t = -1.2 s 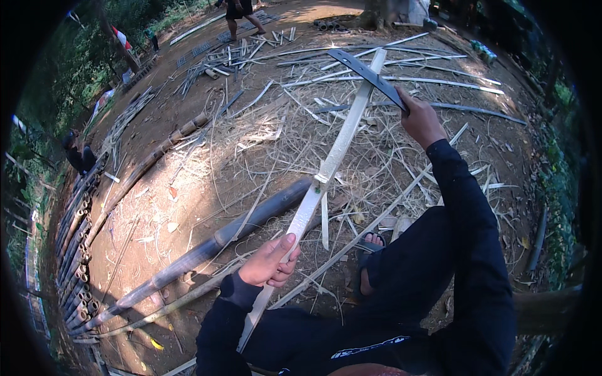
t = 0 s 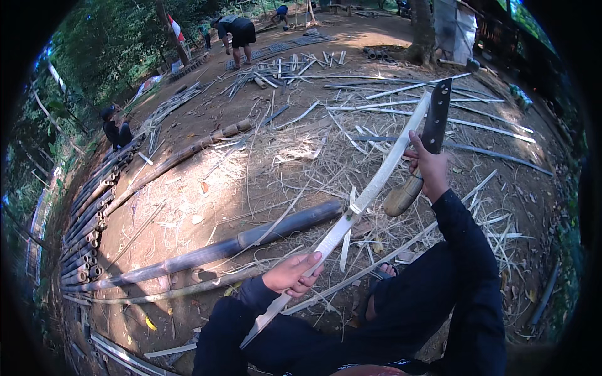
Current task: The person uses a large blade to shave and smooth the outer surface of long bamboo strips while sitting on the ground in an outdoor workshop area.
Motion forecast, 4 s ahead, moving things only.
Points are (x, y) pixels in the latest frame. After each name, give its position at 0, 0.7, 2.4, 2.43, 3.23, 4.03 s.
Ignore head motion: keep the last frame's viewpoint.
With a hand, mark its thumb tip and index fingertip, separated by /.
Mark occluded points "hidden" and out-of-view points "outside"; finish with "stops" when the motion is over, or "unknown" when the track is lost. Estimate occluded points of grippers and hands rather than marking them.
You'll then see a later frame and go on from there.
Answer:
long pale bamboo strip: (348, 218) (346, 244) (347, 192) (346, 192) (348, 183) (350, 184)
large machete with wooden handle: (433, 136) (440, 139) (388, 157) (387, 157) (370, 196) (414, 120)
left hand: (317, 252)/(315, 273) (281, 287)/(300, 317) (320, 223)/(318, 245) stops
right hand: (411, 132)/(412, 144) (418, 129)/(420, 134) (418, 175)/(407, 146) (415, 178)/(404, 150) (403, 181)/(389, 158) (429, 151)/(426, 131)

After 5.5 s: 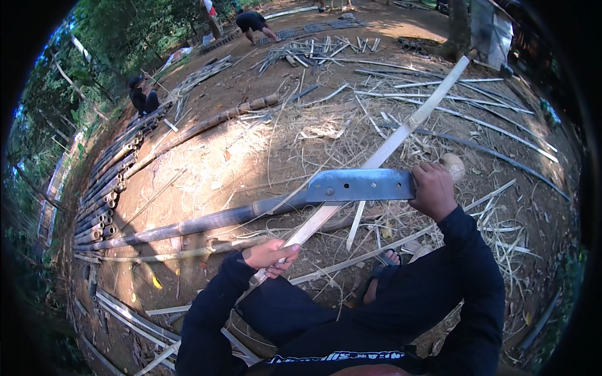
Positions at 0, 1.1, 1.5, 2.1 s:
long pale bamboo strip: (369, 167) (359, 176) (355, 172) (364, 166)
large machete with wooden handle: (381, 184) (402, 127) (389, 152) (416, 124)
left hand: (297, 246)/(285, 261) (326, 219)/(315, 235) (317, 222)/(307, 237) (319, 220)/(305, 235)
right hand: (412, 190)/(417, 178) (420, 171)/(427, 164) (417, 171)/(424, 164) (431, 155)/(439, 151)

